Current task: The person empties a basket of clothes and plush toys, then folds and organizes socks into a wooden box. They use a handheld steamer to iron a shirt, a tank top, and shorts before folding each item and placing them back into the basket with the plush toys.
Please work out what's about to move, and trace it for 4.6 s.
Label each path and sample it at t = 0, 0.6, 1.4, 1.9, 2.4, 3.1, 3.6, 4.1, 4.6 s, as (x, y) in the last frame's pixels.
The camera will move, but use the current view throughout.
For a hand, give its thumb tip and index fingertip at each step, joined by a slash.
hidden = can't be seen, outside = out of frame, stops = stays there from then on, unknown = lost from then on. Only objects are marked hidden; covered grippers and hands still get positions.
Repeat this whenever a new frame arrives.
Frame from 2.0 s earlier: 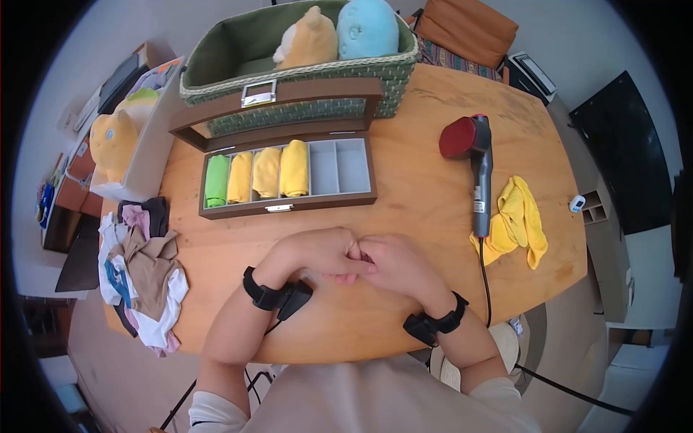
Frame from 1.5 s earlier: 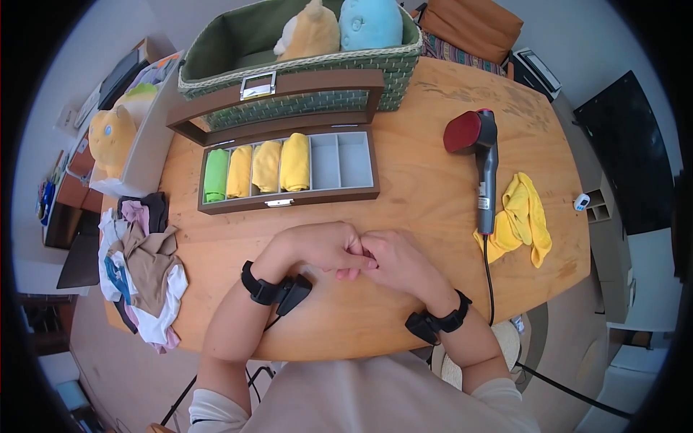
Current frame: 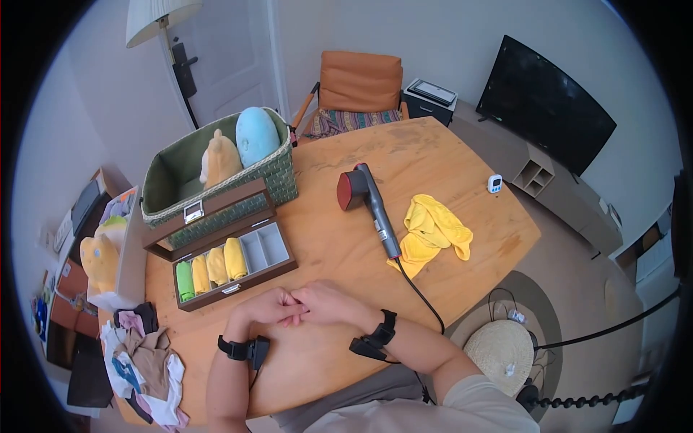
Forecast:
yellow NEOBIO sock: (433, 221) (426, 214) (431, 216) (308, 311) (293, 323) (275, 319) (280, 330) (299, 309) (301, 310)
yellow NEOBIO sock: hidden hidden (432, 245) (330, 336) (259, 326) hidden hidden hidden hidden
left hand: (307, 310)/(296, 325) (266, 356)/(255, 367) (263, 349)/(257, 360) (249, 334)/(291, 310) (257, 343)/(248, 343) (243, 339)/(242, 327) (254, 344)/(246, 331) (260, 345)/(251, 327) (273, 349)/(263, 319)
right hand: (298, 313)/(296, 311) (427, 246)/(429, 237) (441, 198)/(429, 203) (320, 301)/(309, 303) (316, 296)/(321, 293) (298, 301)/(302, 296) (307, 323)/(303, 307) (355, 265)/(357, 243) (371, 220)/(381, 217)

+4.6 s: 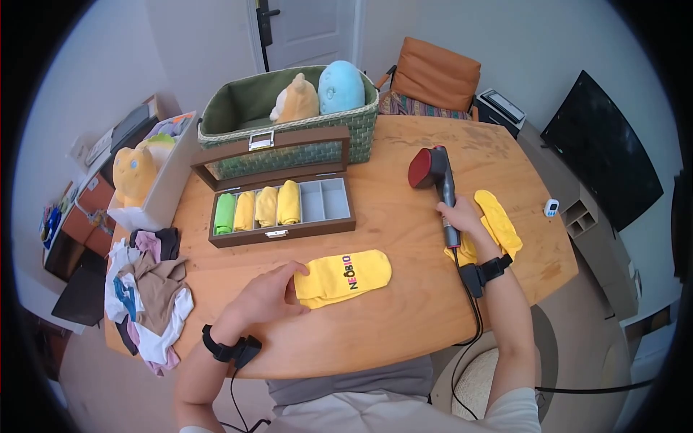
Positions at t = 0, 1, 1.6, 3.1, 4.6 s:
yellow NEOBIO sock: (342, 276) (329, 280) (327, 281) (329, 284) (309, 265)
gray and red handheld steamer: (444, 186) (367, 231) (426, 205) (399, 216) (346, 275)
left hand: (304, 310)/(303, 274) (280, 282)/(275, 277) (281, 278)/(275, 271) (287, 296)/(289, 285) (288, 287)/(288, 264)
right hand: (437, 205)/(445, 205) (401, 248)/(383, 255) (448, 230)/(419, 228) (404, 260)/(395, 244) (373, 318)/(361, 289)

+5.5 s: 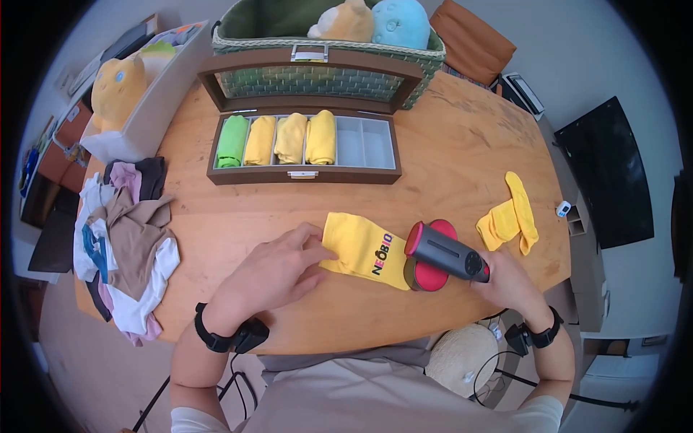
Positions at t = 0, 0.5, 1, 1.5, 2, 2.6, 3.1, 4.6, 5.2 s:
yellow NEOBIO sock: (366, 250) (376, 264) (385, 216) stops
yellow NEOBIO sock: hidden (360, 300) (360, 300) (399, 269) (391, 269) (363, 274) (391, 292) (371, 270) (370, 282)
gray and red handheld steamer: (446, 255) (465, 278) (498, 273) (496, 267) (533, 258) (429, 281) (372, 268) (440, 275) (456, 275)
left hand: (321, 275)/(329, 257) (355, 292)/(362, 280) (337, 256)/(347, 236) (344, 303)/(362, 287) (326, 265)/(323, 259) (341, 267)/(338, 257) (312, 262)/(302, 270) (317, 269)/(327, 267) (334, 278)/(348, 257)
right hand: (475, 284)/(471, 268) (490, 307)/(490, 293) (508, 308)/(510, 295) (502, 306)/(504, 292) (517, 299)/(523, 289) (462, 305)/(467, 289) (416, 292)/(410, 270) (471, 301)/(470, 285) (483, 300)/(484, 286)

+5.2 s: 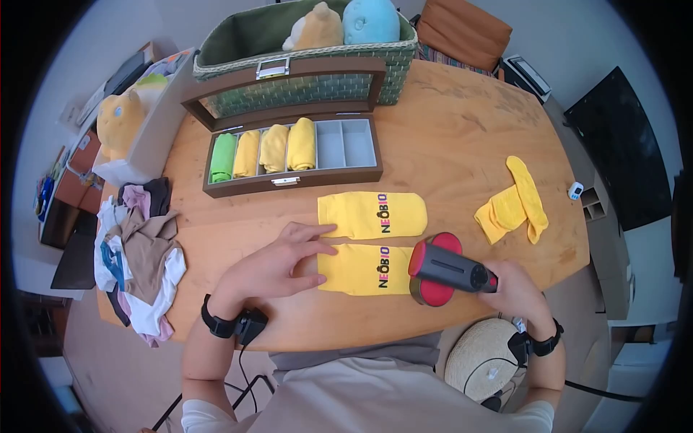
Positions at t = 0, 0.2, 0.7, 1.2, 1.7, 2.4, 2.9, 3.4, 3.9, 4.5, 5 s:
yellow NEOBIO sock: (371, 214) (360, 219) (276, 221) (276, 221) (265, 231) (329, 229) (340, 230) (340, 230) (345, 232) stops
gray and red handheld steamer: (450, 270) (443, 240) (381, 216) (330, 235) (367, 222) (436, 214) (504, 162) (497, 165) (498, 173) stops
left hand: (318, 277)/(330, 256) (316, 275)/(325, 255) (272, 252)/(268, 248) (261, 251)/(259, 245) (279, 270)/(290, 249) (287, 271)/(293, 247) (288, 269)/(295, 246) (286, 268)/(294, 246) (292, 267)/(296, 248) (290, 234)/(287, 231) (304, 305)/(296, 293)
right hand: (482, 295)/(482, 280) (472, 276)/(472, 261) (419, 248)/(418, 230) (367, 252)/(361, 235) (402, 247)/(401, 233) (455, 251)/(462, 236) (499, 193)/(504, 196) (504, 192)/(519, 172) (409, 235)/(399, 221) (401, 229)/(405, 227) (412, 270)/(424, 262)

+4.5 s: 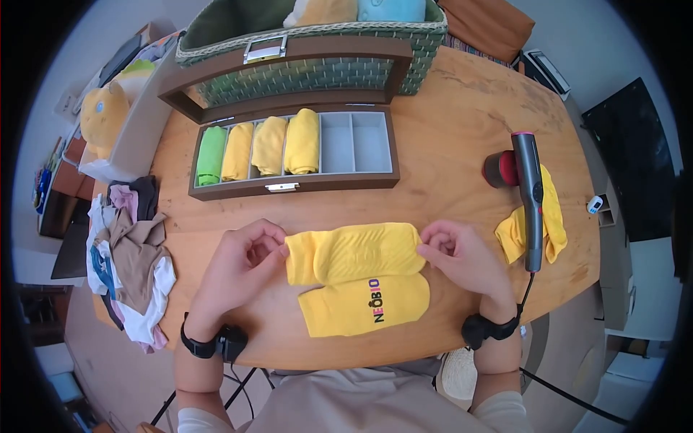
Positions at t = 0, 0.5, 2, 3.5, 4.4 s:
yellow NEOBIO sock: (364, 305) (368, 305) (359, 292) stops
left hand: (286, 254)/(283, 250) (303, 330)/(294, 317) (313, 319)/(307, 309) (318, 305)/(323, 287) (319, 321)/(326, 309)
right hand: (417, 251)/(421, 248) (424, 293)/(438, 285) (399, 264)/(405, 247) (376, 286)/(379, 259) (380, 292)/(375, 274)

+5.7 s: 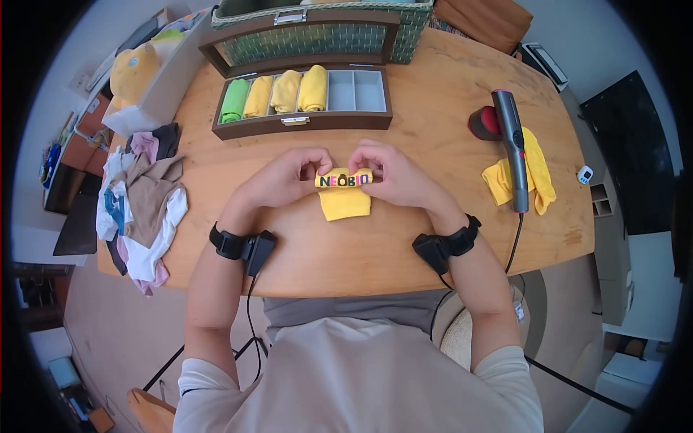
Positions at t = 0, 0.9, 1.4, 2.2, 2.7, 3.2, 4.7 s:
yellow NEOBIO sock: (344, 206) (347, 201) (351, 203) (353, 202) (353, 203) (353, 206) (345, 84)
yellow NEOBIO sock: (344, 191) (346, 197) (351, 203) (353, 202) (353, 203) (353, 206) (345, 84)
left hand: (330, 185)/(321, 180) (333, 210)/(332, 184) (328, 221)/(334, 203) (331, 219)/(326, 195) (331, 220)/(327, 196) (336, 220)/(332, 189) (334, 75)/(324, 80)
right hand: (363, 187)/(356, 174) (356, 205)/(358, 178) (368, 225)/(369, 208) (368, 222)/(360, 193) (369, 222)/(354, 189) (368, 223)/(351, 189) (382, 165)/(385, 134)

